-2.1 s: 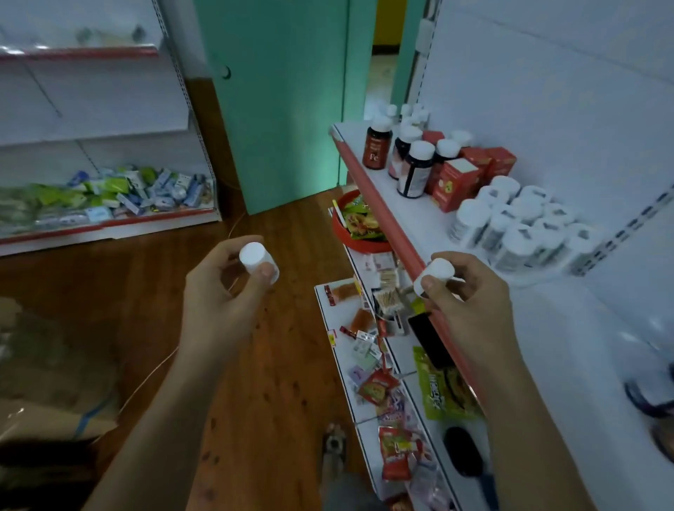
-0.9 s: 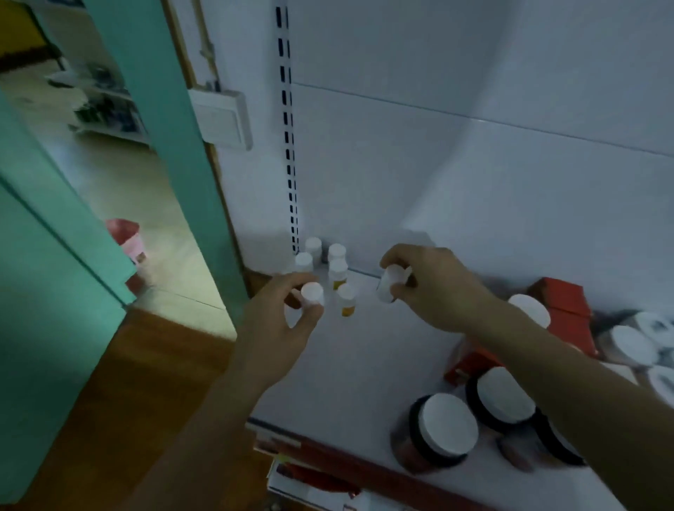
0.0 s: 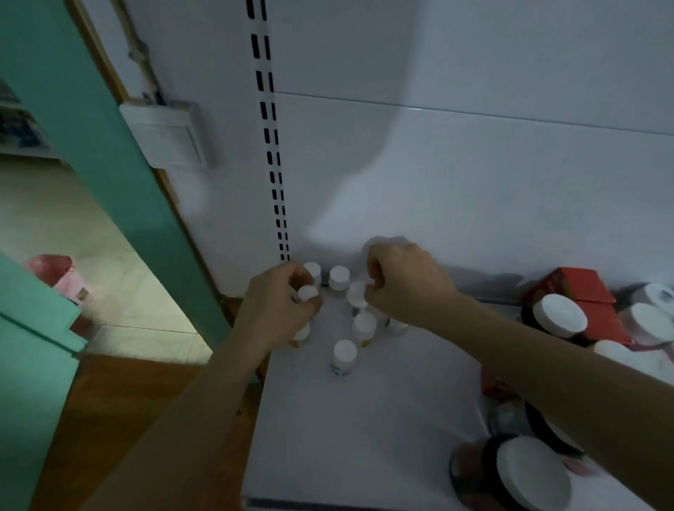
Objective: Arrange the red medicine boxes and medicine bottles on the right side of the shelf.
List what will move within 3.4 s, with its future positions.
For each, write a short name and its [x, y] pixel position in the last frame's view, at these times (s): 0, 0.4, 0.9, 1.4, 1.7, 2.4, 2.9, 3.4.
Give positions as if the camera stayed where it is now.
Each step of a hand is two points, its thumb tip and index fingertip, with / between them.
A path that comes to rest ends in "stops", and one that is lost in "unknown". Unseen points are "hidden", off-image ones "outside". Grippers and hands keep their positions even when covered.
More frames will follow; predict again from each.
small white bottle with dark label: [397, 325] [396, 323] [395, 321] [394, 319] [385, 285] stops
small white bottle with brown label: [307, 296] [313, 295] [314, 298] [313, 297] [316, 298] [331, 308] [341, 312] [417, 304]
small white bottle with yellow label: [358, 296] [357, 296] [358, 279] [364, 282] stops
small white bottle with yellow label: [364, 329] [364, 329] [364, 329] [364, 329] [364, 329] [421, 294] [405, 285] [405, 285]
small white bottle with yellow label: [301, 336] [301, 336] [301, 336] [301, 336] [301, 336] [301, 336] [298, 341] [316, 323]
left hand: [319, 298]/[307, 289] [323, 297]/[319, 284] [309, 275]/[310, 266] [323, 297]/[309, 289] [322, 303]/[313, 290] [338, 316]/[331, 300] [322, 349]/[315, 309] [329, 339]/[321, 310]
right hand: [369, 286]/[379, 279] [343, 298]/[366, 282] [352, 292]/[368, 274] [378, 293]/[405, 299] [381, 288]/[394, 277] [416, 300]/[420, 279] [340, 357]/[334, 321] [409, 307]/[409, 291]

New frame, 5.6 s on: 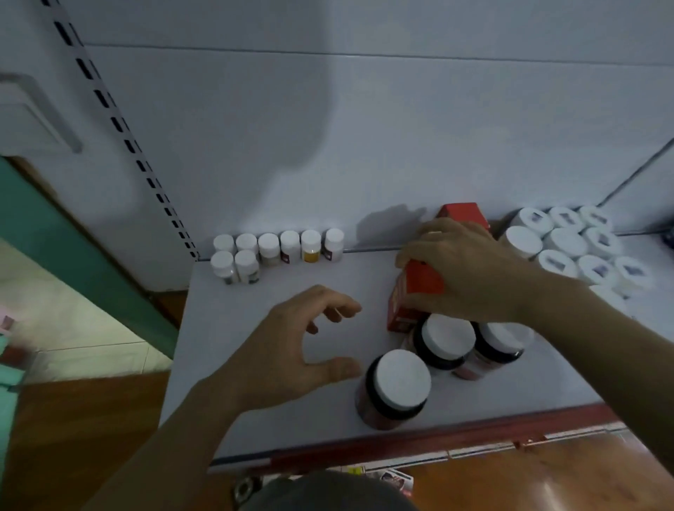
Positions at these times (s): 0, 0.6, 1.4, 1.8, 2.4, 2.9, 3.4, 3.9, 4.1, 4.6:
large dark bottle with red label: [393, 390] [345, 319] outside outside outside outside outside stops
red medicine box: [416, 295] [456, 238] outside outside outside outside outside outside outside hidden
left hand: [364, 363]/[361, 310] [374, 335]/[340, 275] outside outside outside outside outside outside outside outside
right hand: [408, 296]/[409, 263] [455, 188]/[446, 178] outside outside outside outside outside outside outside outside

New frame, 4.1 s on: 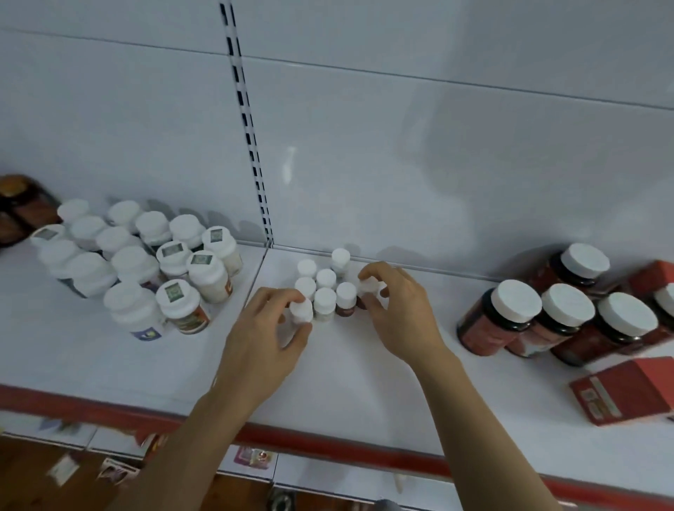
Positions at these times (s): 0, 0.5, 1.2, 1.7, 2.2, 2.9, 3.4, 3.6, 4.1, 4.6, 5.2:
small white pill bottle: [301, 312] [138, 361] outside hidden outside outside outside outside outside stops
small brown bottle with white cap: [368, 291] [312, 270] outside outside outside outside outside stops
left hand: [306, 328]/[305, 301] [142, 367]/[127, 340] outside unknown
right hand: [366, 299]/[361, 279] [307, 266]/[314, 245] outside outside outside outside outside outside outside outside outside

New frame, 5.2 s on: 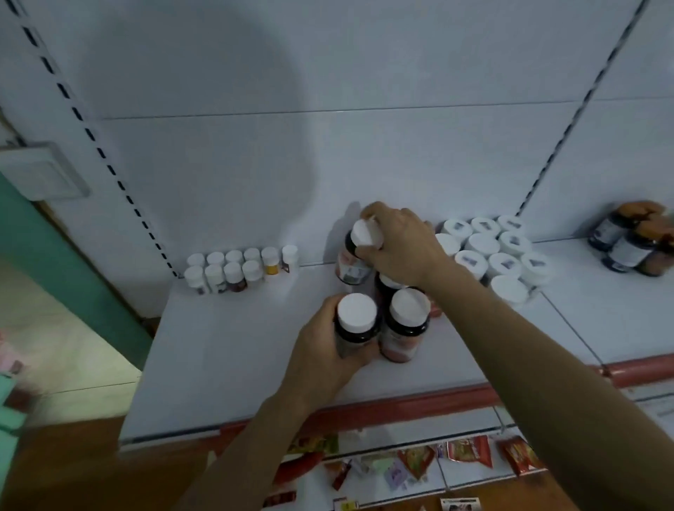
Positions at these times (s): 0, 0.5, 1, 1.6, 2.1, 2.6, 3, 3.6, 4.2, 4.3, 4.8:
large dark bottle with pink label: [356, 323] [471, 248] outside outside outside outside outside outside outside outside hidden
large dark bottle with pink label: [358, 253] [612, 258] outside outside outside outside outside outside outside outside hidden
left hand: [380, 345]/[361, 298] [534, 268]/[500, 219] outside outside outside outside outside outside outside outside outside
right hand: [360, 248]/[367, 217] [673, 255]/outside outside outside outside outside outside outside outside outside outside

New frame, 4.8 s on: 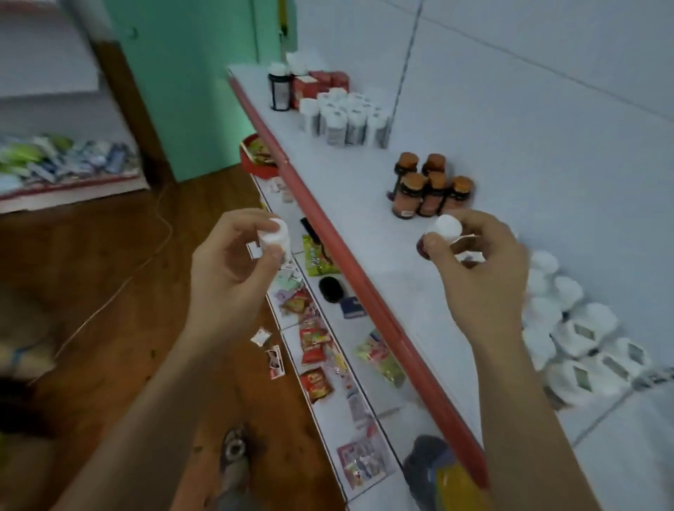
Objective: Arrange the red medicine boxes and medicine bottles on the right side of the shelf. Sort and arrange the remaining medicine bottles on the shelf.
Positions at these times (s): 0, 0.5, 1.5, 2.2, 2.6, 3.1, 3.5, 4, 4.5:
small white pill bottle: [274, 239] [91, 107] [195, 38] [267, 55] [293, 72] [309, 81] [303, 71] [302, 71] hidden
small brown bottle with white cap: [439, 236] [240, 128] [255, 54] [300, 70] [300, 69] [300, 69] [300, 69] [300, 69] hidden
left hand: [278, 246]/[276, 230] [97, 110]/[94, 97] [197, 40]/[197, 34] [267, 56]/[269, 50] [279, 58]/[282, 54] [279, 78]/[286, 78] [288, 62]/[292, 52] [281, 71]/[288, 61] [272, 47]/[283, 46]
right hand: [432, 237]/[447, 220] [225, 121]/[231, 111] [250, 47]/[252, 40] [297, 72]/[300, 61] [287, 78]/[294, 68] [303, 83]/[310, 82] [293, 69]/[311, 69] [289, 75]/[311, 76] [292, 76]/[303, 76]

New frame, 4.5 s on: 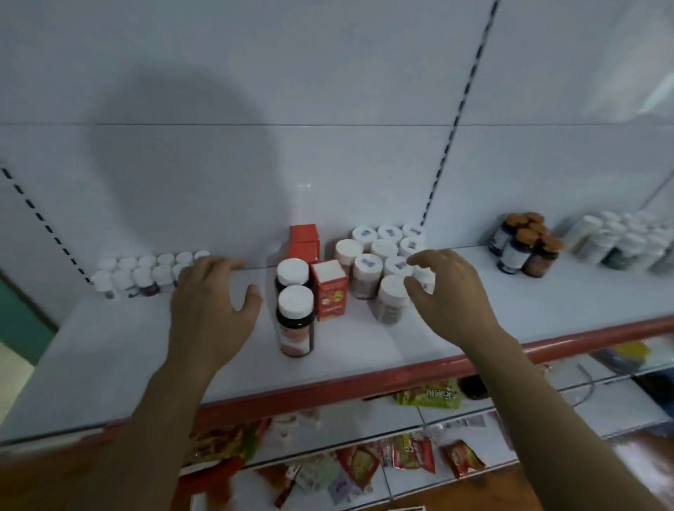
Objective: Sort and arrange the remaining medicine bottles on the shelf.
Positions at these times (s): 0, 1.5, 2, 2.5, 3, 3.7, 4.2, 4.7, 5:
large dark bottle with white cap: [296, 320] [553, 243] outside outside outside outside hidden hidden hidden
red medicine box with white top: [330, 289] [672, 228] outside outside outside outside hidden hidden hidden
small white bottle with green label: hidden hidden hidden hidden outside outside outside outside [540, 493]
small white bottle with orange label: hidden hidden outside outside outside outside outside [616, 274] [459, 318]
left hand: [254, 284]/[241, 267] [584, 219]/[577, 206] outside outside outside outside outside outside [494, 490]/[468, 486]
right hand: [409, 278]/[409, 265] outside outside outside outside outside outside [618, 280]/[622, 267] [463, 330]/[452, 316]

